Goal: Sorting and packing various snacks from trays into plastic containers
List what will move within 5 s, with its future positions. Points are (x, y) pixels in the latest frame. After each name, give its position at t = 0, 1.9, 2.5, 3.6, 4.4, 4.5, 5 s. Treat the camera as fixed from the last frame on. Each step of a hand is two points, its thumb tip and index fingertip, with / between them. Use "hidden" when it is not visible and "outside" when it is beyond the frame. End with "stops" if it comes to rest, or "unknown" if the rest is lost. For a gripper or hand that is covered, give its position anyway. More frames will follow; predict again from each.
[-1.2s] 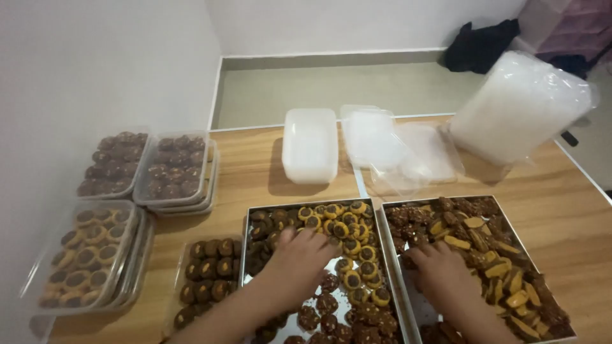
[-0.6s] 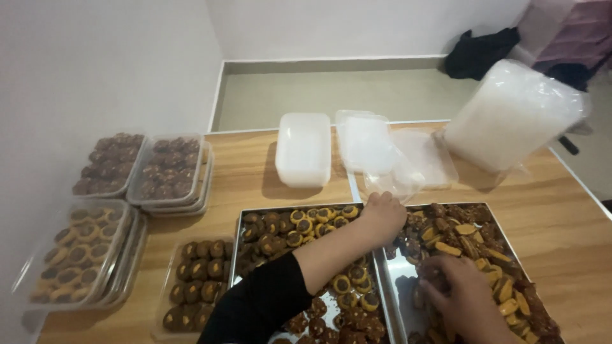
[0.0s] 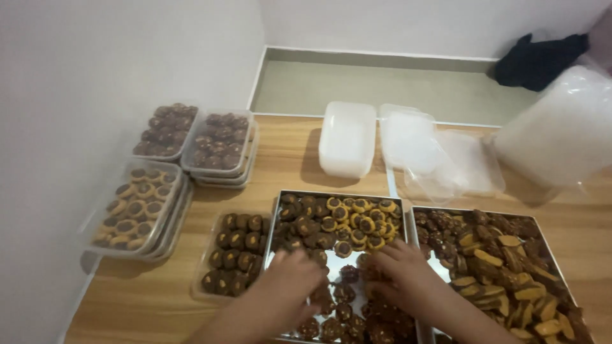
clear plastic lid: (432, 172) (463, 151) (370, 286) (238, 249) (233, 256) stops
left hand: (320, 309)/(317, 294) (288, 298)/(289, 305) (318, 299)/(324, 297) (204, 295)/(206, 308) (233, 288)/(186, 268) (247, 294)/(184, 266) (256, 298)/(183, 266)
right hand: (370, 287)/(371, 269) (497, 156)/(492, 159) (386, 243)/(381, 231) (258, 205)/(245, 200) (260, 212)/(234, 201) (265, 229)/(226, 202) (263, 245)/(206, 215)

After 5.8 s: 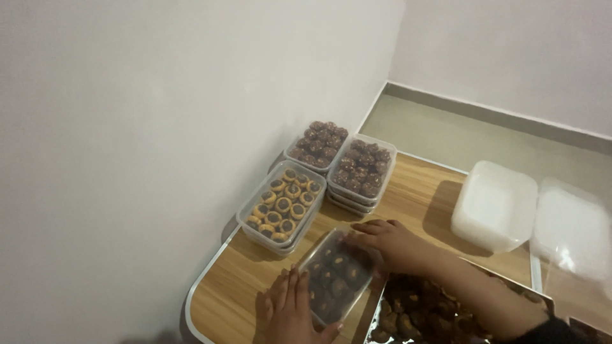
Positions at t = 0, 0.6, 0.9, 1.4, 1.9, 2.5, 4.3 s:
clear plastic lid: (337, 275) (335, 248) (335, 246) (333, 248) (333, 248) (333, 248) hidden
container of dark almond-topped cookies: (337, 278) (335, 250) (335, 249) (333, 250) (333, 250) (333, 250) hidden
container of chocolate nut cookies: (362, 168) (362, 168) (362, 168) (362, 168) (362, 168) (366, 167) (332, 245)
left hand: (342, 325)/(303, 271) (348, 292)/(309, 255) (347, 292)/(308, 256) (292, 296)/(286, 290) (337, 254)/(336, 266) (357, 185)/(359, 198) (260, 223)/(260, 238)
right hand: (379, 269)/(346, 239) (362, 276)/(355, 260) (359, 278)/(354, 253) (498, 293)/(486, 275) outside outside unknown

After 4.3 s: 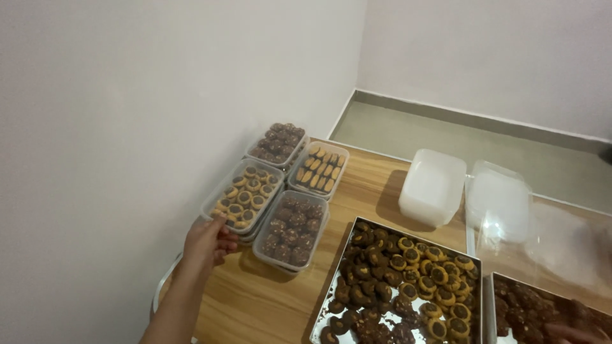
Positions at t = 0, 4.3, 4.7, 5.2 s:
container of yellow chocolate-centred cookies: (245, 195) (320, 145) (245, 159) (226, 207)
left hand: (224, 214)/(226, 229) (304, 166)/(304, 171) (219, 185)/(219, 194) (204, 238)/(208, 247)

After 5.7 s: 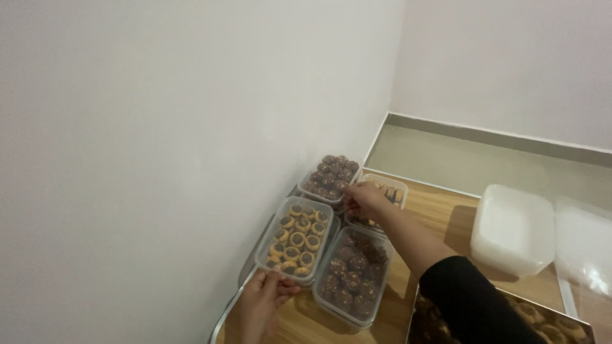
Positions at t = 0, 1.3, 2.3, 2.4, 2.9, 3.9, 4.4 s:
container of chocolate nut cookies: (331, 178) (463, 196) (428, 204) (427, 200) hidden hidden hidden
container of yellow chocolate-centred cookies: (295, 238) (309, 235) (309, 235) (309, 235) (309, 235) (317, 234) (316, 198)
container of oblong striped cookies: (382, 199) (385, 200) (395, 176) (396, 179) (391, 189) (389, 195) (389, 195)
left hand: (277, 267)/(285, 277) (407, 242)/(396, 219) (405, 195)/(404, 198) (408, 200)/(406, 201) (405, 212)/(405, 213) (286, 241)/(284, 256) (285, 204)/(282, 218)
right hand: (343, 187)/(346, 199) (483, 213)/(492, 223) (429, 220)/(428, 223) (421, 221)/(419, 223) (421, 208)/(418, 212) (407, 263)/(405, 259) (397, 277)/(395, 273)

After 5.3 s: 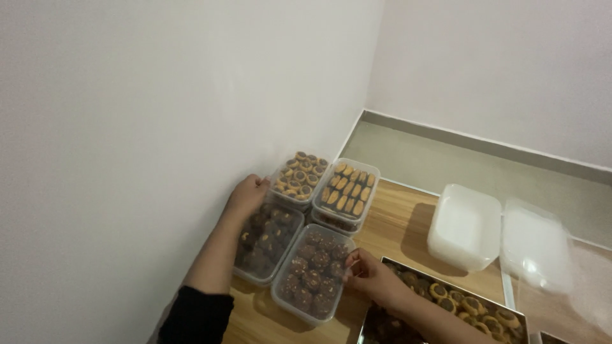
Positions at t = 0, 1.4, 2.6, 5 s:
left hand: (268, 179)/(263, 189) outside outside outside
right hand: (346, 279)/(347, 269) outside outside outside

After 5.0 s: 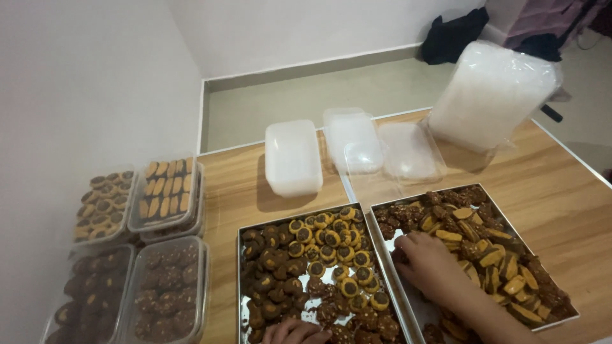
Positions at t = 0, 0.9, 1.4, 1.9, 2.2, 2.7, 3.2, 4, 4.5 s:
right hand: (401, 266)/(395, 252) (374, 285)/(371, 268) (414, 219)/(395, 210) (337, 334)/(326, 314) (358, 280)/(347, 271) (409, 239)/(390, 208) (409, 244)/(384, 226) (411, 322)/(396, 299) (364, 334)/(358, 302)

